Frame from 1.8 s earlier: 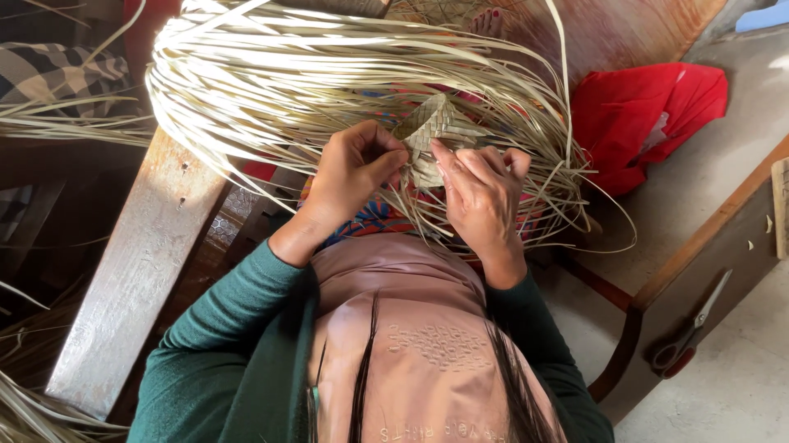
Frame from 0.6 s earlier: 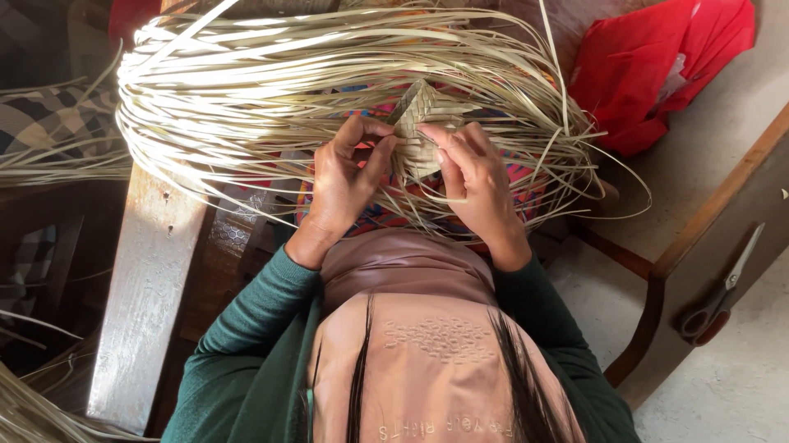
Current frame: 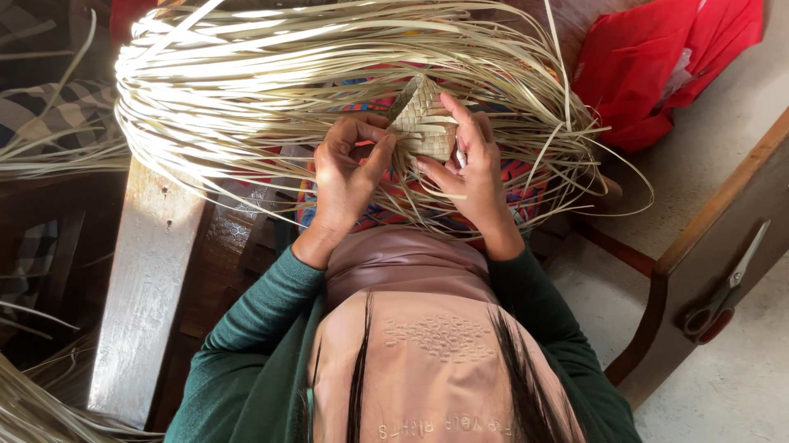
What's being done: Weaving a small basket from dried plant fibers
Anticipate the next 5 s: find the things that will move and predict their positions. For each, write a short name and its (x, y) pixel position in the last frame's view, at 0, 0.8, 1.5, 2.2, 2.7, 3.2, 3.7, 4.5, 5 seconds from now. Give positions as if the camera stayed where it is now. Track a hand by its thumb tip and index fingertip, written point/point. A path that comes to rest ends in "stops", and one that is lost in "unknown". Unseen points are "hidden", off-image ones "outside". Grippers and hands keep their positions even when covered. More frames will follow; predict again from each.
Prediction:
small woven basket: (423, 126) (426, 128) (423, 121) (424, 121) (422, 118) (427, 129) (432, 137) (442, 131) (448, 154)
small white-handled metal weaving tool: (460, 156) (476, 156) (449, 154) (447, 157) (434, 162) (443, 156) (445, 177) (489, 180) hidden
left hand: (390, 139)/(387, 143) (389, 139)/(394, 133) (403, 158)/(408, 150) (409, 162)/(410, 155) (409, 154)/(406, 153) (414, 152)/(413, 147) (422, 173)/(409, 156) (442, 165)/(435, 129) (442, 197)/(444, 162)
right hand: (415, 157)/(448, 95) (447, 139)/(477, 99) (425, 153)/(428, 154) (432, 155)/(437, 156) (424, 158)/(424, 156) (429, 157)/(432, 158) (439, 178)/(439, 169) (453, 158)/(460, 160) (457, 152)/(534, 165)

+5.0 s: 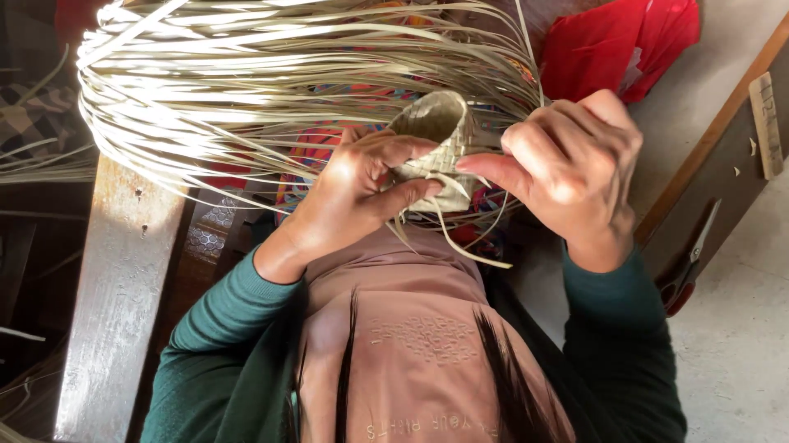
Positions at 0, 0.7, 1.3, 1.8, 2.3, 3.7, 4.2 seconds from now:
small woven basket: (438, 148) (442, 170) (437, 152) (451, 123) (450, 123) (446, 118) (449, 174)
small white-handled metal weaving tool: hidden hidden hidden (503, 206) (518, 199) hidden hidden
left hand: (432, 192)/(434, 156) (439, 214)/(452, 178) (440, 202)/(437, 180) (444, 187)/(443, 161) (446, 184)/(440, 176) (447, 183)/(421, 165) (442, 216)/(447, 186)
right hand: (446, 146)/(526, 159) (440, 138)/(511, 168) (449, 143)/(506, 159) (467, 181)/(477, 175) (474, 177)/(484, 168) (485, 157)/(490, 152) (472, 136)/(513, 152)

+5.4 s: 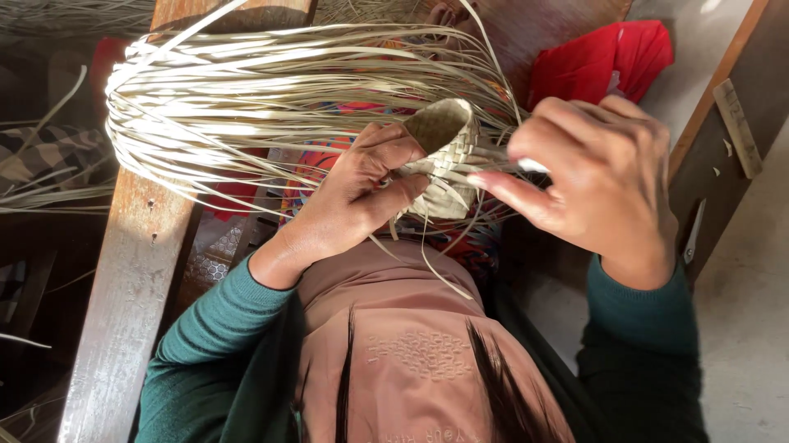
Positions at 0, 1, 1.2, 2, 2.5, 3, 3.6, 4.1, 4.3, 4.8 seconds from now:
small woven basket: (444, 158) (441, 130) (438, 128) (422, 122) (416, 118) (414, 124) (425, 127) (421, 125) (417, 126) (424, 128)
small white-handled metal weaving tool: (530, 165) (482, 209) (486, 193) (478, 163) (464, 168) (461, 172) (462, 175) (481, 152) (484, 153) (485, 158)
left hand: (417, 192)/(434, 171) (417, 172)/(412, 174) (424, 177)/(414, 166) (412, 162)/(414, 148) (403, 147)/(398, 147) (403, 158)/(400, 152) (418, 150)/(413, 153) (411, 145)/(410, 140) (414, 140)/(413, 138) (412, 163)/(420, 142)
right hand: (476, 161)/(531, 164) (456, 169)/(446, 173) (458, 158)/(451, 162) (442, 143)/(446, 147) (424, 147)/(429, 151) (425, 150)/(428, 153) (431, 158)/(431, 157) (446, 137)/(455, 137) (444, 138)/(452, 145) (468, 130)/(466, 145)

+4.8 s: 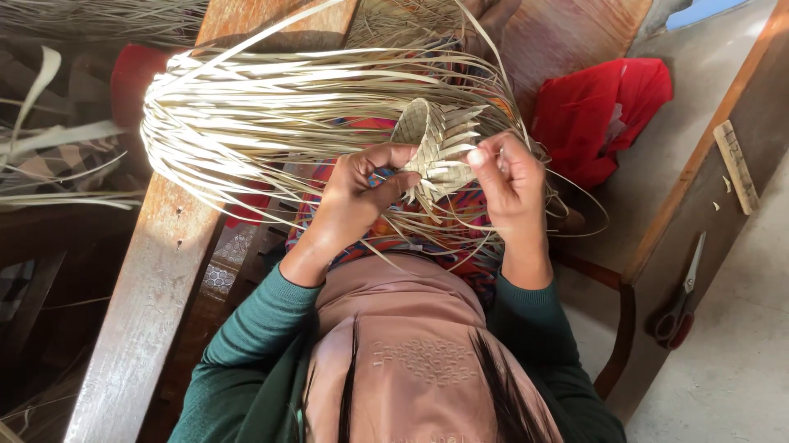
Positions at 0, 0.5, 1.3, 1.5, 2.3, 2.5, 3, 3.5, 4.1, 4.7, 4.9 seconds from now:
small woven basket: (434, 148) (434, 139) (446, 122) (444, 124) (442, 144) (450, 151) (444, 169) (439, 168) (440, 179) (434, 160) (407, 162)
small white-handled metal weaving tool: (491, 178) (491, 182) hidden hidden hidden hidden hidden hidden hidden (487, 206) (486, 219)
left hand: (421, 180)/(430, 161) (423, 167)/(424, 161) (421, 167)/(426, 177) (426, 166)/(430, 180) (417, 163)/(428, 185) (428, 169)/(438, 184) (429, 173)/(429, 182) (425, 173)/(429, 183) (427, 178)/(430, 190) (436, 196)/(434, 187) (417, 190)/(408, 179)
right hand: (475, 151)/(473, 164) (456, 159)/(464, 164) (466, 170)/(442, 160) (458, 171)/(430, 157) (458, 175)/(443, 174) (471, 176)/(453, 168) (468, 183)/(441, 177) (465, 179)/(442, 170) (464, 185)/(436, 180) (443, 192)/(460, 194) (421, 193)/(431, 196)

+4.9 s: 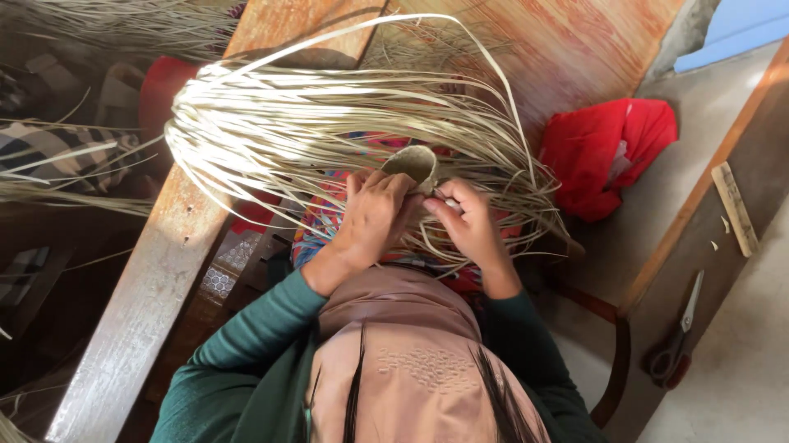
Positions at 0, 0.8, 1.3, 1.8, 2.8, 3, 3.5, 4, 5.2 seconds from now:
small woven basket: (413, 172) (432, 162) (439, 174) (429, 189) (408, 185) (406, 201) (398, 198) (391, 197) (390, 190)
small white-handled metal weaving tool: (490, 226) (484, 285) hidden hidden hidden hidden hidden hidden hidden
left hand: (422, 199)/(414, 189) (423, 164)/(413, 171) (426, 180)/(423, 193) (429, 185)/(417, 198) (425, 181)/(413, 151) (418, 182)/(395, 171) (380, 171)/(384, 168) (380, 170)/(373, 161) (369, 187)/(364, 189)
right hand: (426, 202)/(436, 205) (502, 267)/(464, 271) (476, 228)/(451, 195) (475, 215)/(444, 190) (437, 184)/(426, 176) (422, 188)/(413, 173) (411, 194)/(398, 182) (402, 205)/(390, 191) (399, 202)/(389, 189)

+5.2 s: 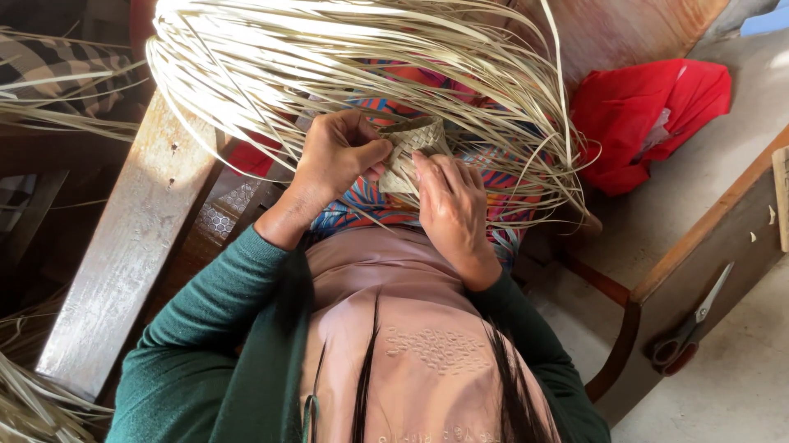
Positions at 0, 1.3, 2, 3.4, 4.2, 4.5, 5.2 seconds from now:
small woven basket: (409, 154) (420, 157) (421, 154) (422, 155) (423, 156) (423, 157) (431, 114)
small white-handled metal weaving tool: hidden hidden hidden hidden (444, 189) (444, 190) (483, 158)
left hand: (387, 147)/(381, 149) (393, 155)/(401, 146) (393, 138)/(400, 141) (391, 138)/(400, 138) (404, 145)/(402, 140) (410, 138)/(409, 135) (414, 139)/(414, 141)
right hand: (418, 168)/(410, 152) (422, 185)/(412, 151) (422, 186)/(415, 150) (419, 186)/(414, 148) (417, 186)/(450, 131) (416, 186)/(453, 130) (454, 154)/(459, 150)

